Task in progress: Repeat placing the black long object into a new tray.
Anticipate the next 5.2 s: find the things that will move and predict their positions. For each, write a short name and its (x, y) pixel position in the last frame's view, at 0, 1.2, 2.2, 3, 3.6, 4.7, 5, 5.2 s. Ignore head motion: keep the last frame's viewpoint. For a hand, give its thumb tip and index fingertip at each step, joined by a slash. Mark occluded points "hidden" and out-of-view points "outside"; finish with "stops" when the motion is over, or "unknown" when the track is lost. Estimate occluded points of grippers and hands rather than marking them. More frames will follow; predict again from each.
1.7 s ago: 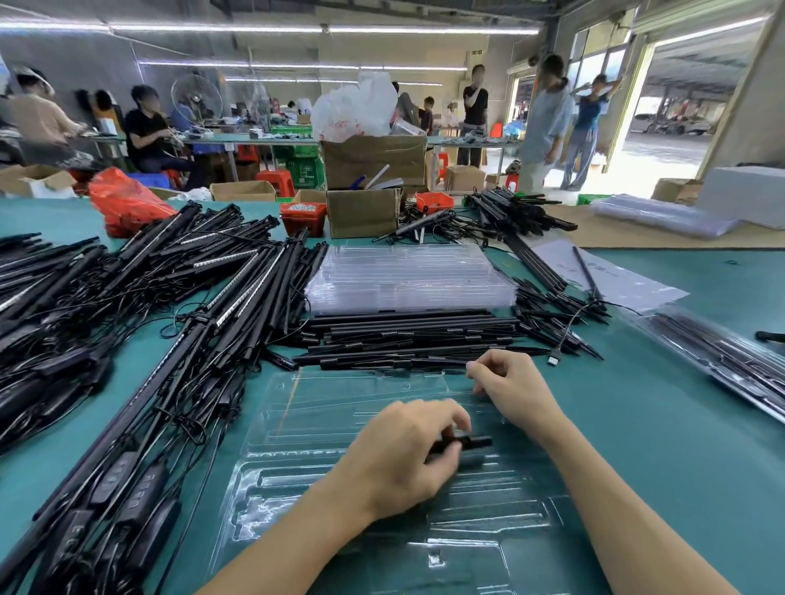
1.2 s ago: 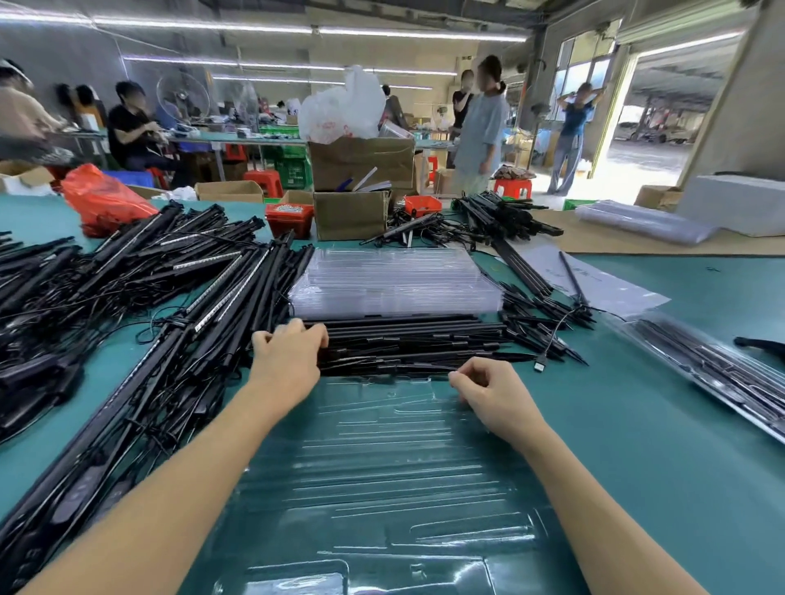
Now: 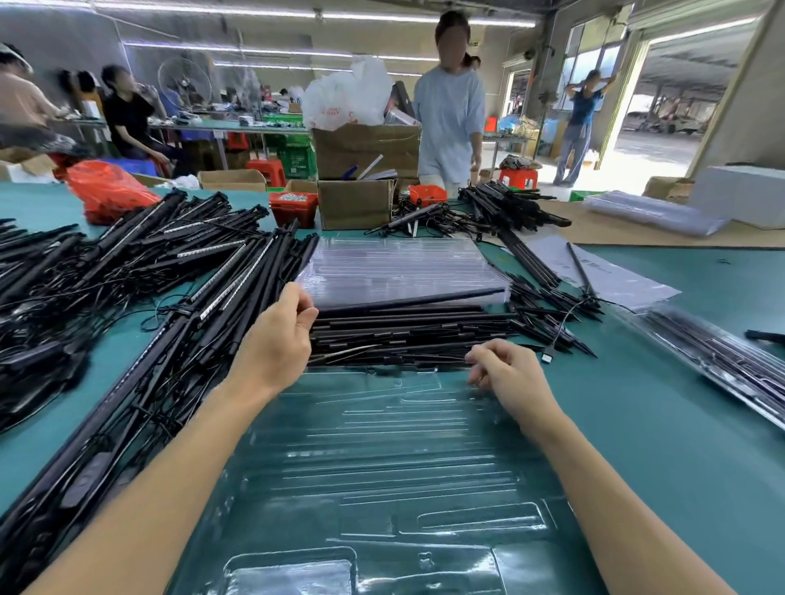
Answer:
long black rod: (402, 301) (403, 456) (393, 467) (407, 469) (390, 473) stops
short black pointed stake: hidden hidden (438, 364) (452, 486) (419, 422) (485, 514) (492, 515) (483, 516)
left hand: (309, 307)/(309, 317) (317, 454)/(304, 445) (326, 460)/(312, 455) (335, 479)/(308, 449) (443, 442)/(421, 418) (490, 543)/(480, 505) (482, 533)/(517, 501) (474, 529)/(505, 513)
right hand: (475, 349)/(466, 363) (528, 330)/(509, 339) (445, 363)/(443, 359) (478, 464)/(473, 459) (429, 422)/(430, 408) (457, 355)/(457, 372) stops

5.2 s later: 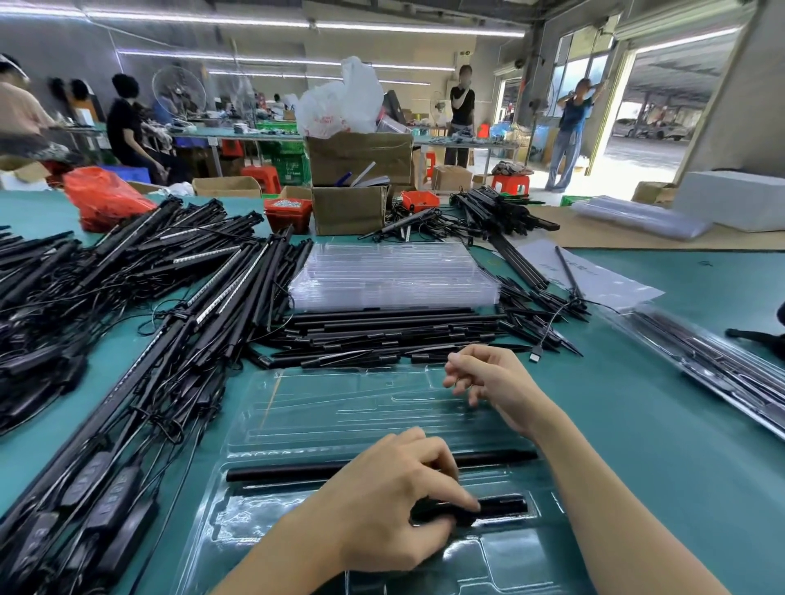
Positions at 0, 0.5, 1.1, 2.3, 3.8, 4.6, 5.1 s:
black multi-arm LED lamp with cable: hidden hidden (241, 296) (241, 296) (229, 295) (231, 288) (230, 113)
left hand: (462, 518)/(491, 502) (468, 517)/(495, 495) (245, 324)/(201, 317) (249, 320)/(218, 325) (234, 320)/(232, 303) (244, 306)/(221, 298) (244, 159)/(229, 157)

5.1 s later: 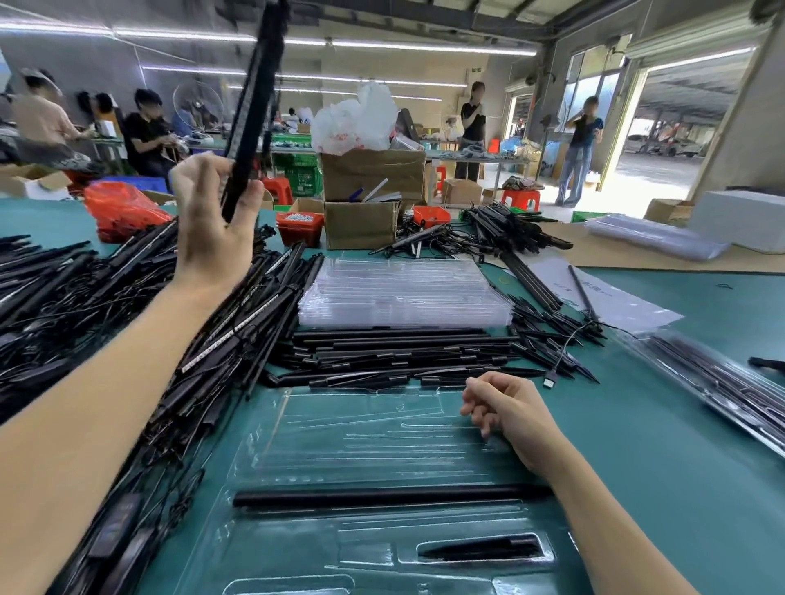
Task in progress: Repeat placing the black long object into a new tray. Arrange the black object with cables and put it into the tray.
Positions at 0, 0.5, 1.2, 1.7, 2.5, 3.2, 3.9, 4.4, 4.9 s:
black multi-arm LED lamp with cable: (248, 135) (371, 194) (366, 236) (295, 257) (284, 351) (296, 350) (272, 357) (301, 390) (297, 403)
left hand: (260, 180)/(245, 178) (370, 211)/(368, 199) (380, 191)/(385, 199) (288, 229)/(297, 227) (317, 295)/(322, 321) (349, 307)/(373, 304) (327, 329)/(366, 323) (332, 346)/(361, 360) (330, 378)/(328, 375)
right hand: (466, 380)/(462, 400) (483, 354)/(477, 363) (276, 406)/(271, 394) (373, 350)/(354, 331) (477, 274)/(484, 208) (357, 413)/(348, 397) (251, 537)/(228, 513) (254, 514)/(233, 511) (247, 563)/(214, 560)

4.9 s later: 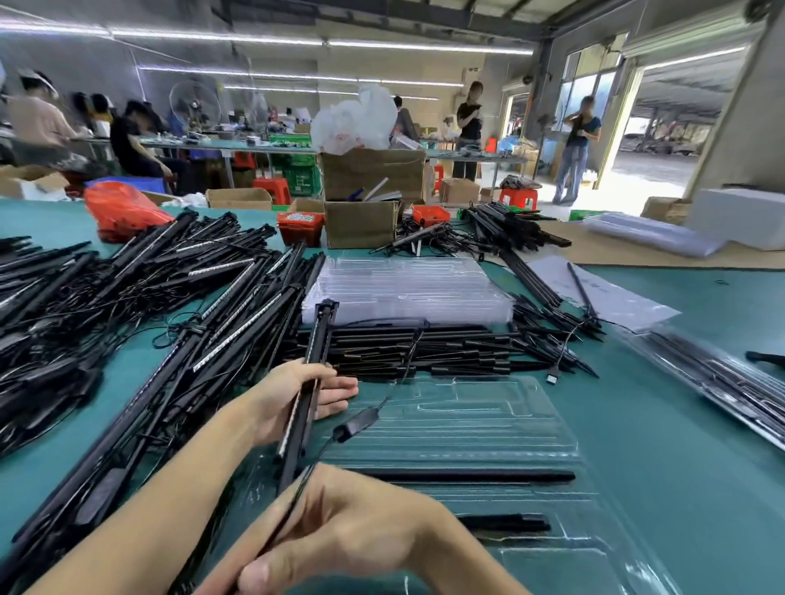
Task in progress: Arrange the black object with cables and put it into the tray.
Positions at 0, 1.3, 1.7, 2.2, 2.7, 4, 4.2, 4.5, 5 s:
black multi-arm LED lamp with cable: (304, 399) (319, 423) (318, 422) (318, 418) (316, 431) (320, 429) (319, 427) stops
bundled black power cable: hidden outside (193, 543) (284, 534) (324, 561) (308, 559) stops
left hand: (335, 376)/(333, 372) (308, 561)/(281, 562) (258, 502)/(252, 514) (337, 312)/(344, 326) (418, 351)/(412, 368) (382, 353)/(405, 337) (358, 346)/(349, 366) (261, 338)/(247, 368) (261, 379)/(262, 387)
right hand: (262, 553)/(229, 551) (336, 469)/(327, 478) (335, 471)/(320, 476) (341, 455)/(316, 445) (394, 386)/(375, 388) (388, 387)/(375, 392) (426, 367)/(417, 368) (447, 367)/(442, 368) (485, 360)/(479, 351)

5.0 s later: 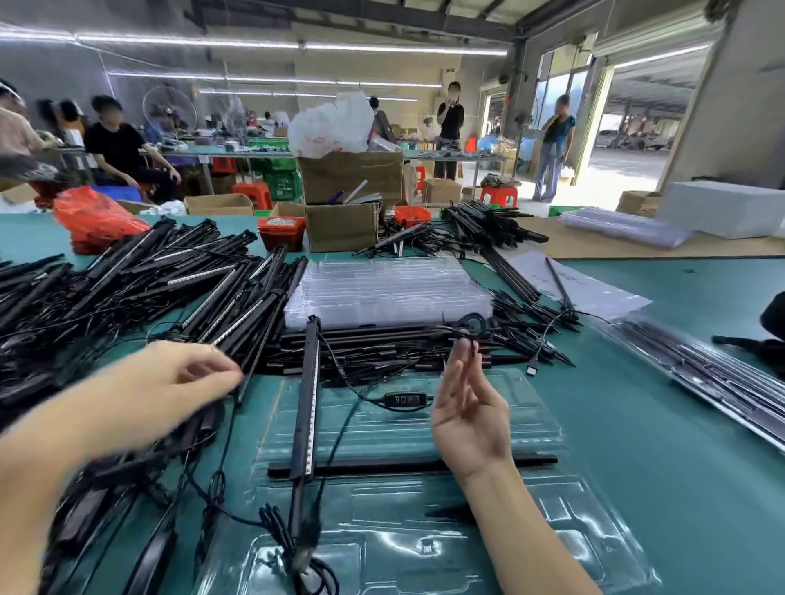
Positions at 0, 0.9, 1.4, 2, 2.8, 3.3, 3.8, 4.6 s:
black multi-arm LED lamp with cable: (304, 423) (243, 305) (277, 311) (272, 345) (272, 346) (311, 331) (350, 388) (356, 415)
left hand: (242, 384)/(243, 392) (226, 255)/(245, 261) (281, 297)/(299, 292) (252, 312)/(273, 319) (241, 314)/(268, 322) (278, 303)/(306, 305) (294, 342)/(325, 349) (316, 346)/(332, 358)
right hand: (463, 355)/(457, 347) (531, 262)/(493, 256) (543, 230)/(544, 206) (528, 309)/(517, 298) (513, 324)/(506, 367) (478, 342)/(464, 392) (443, 364)/(427, 388) (376, 353)/(386, 353)

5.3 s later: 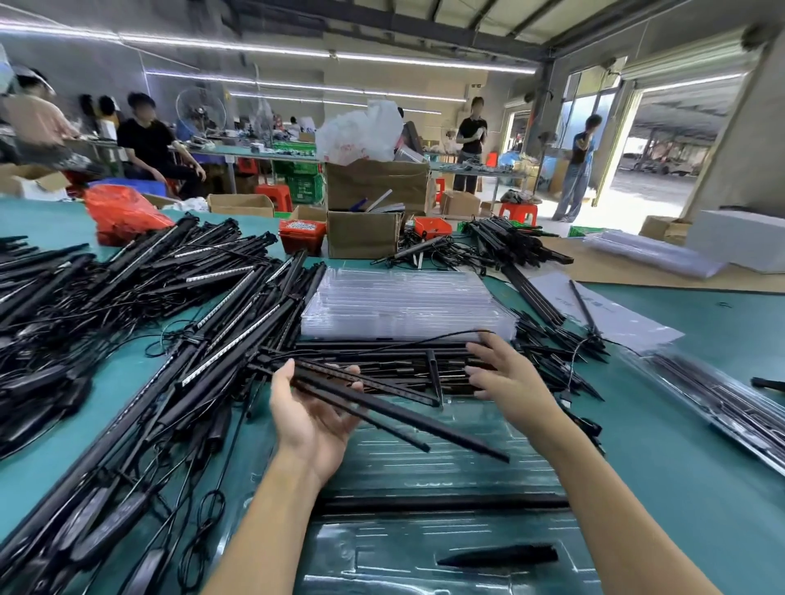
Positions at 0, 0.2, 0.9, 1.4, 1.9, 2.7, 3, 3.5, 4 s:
black multi-arm LED lamp with cable: (368, 401) (371, 410) (389, 419) (398, 418) (395, 429) (410, 512) (416, 515) (417, 517) (421, 527)
left hand: (298, 356)/(344, 364) (317, 349)/(365, 368) (297, 349)/(360, 363) (316, 342)/(348, 356) (303, 372)/(299, 378) (322, 486)/(311, 488) (359, 553)/(348, 528) (355, 550)/(354, 533) (359, 563)/(355, 546)
right hand: (469, 371)/(472, 329) (509, 339)/(498, 324) (530, 362)/(538, 393) (514, 375)/(513, 410) (544, 367)/(544, 397) (564, 364)/(563, 398) (540, 363)/(544, 395) (492, 367)/(488, 404) (508, 367)/(504, 402)

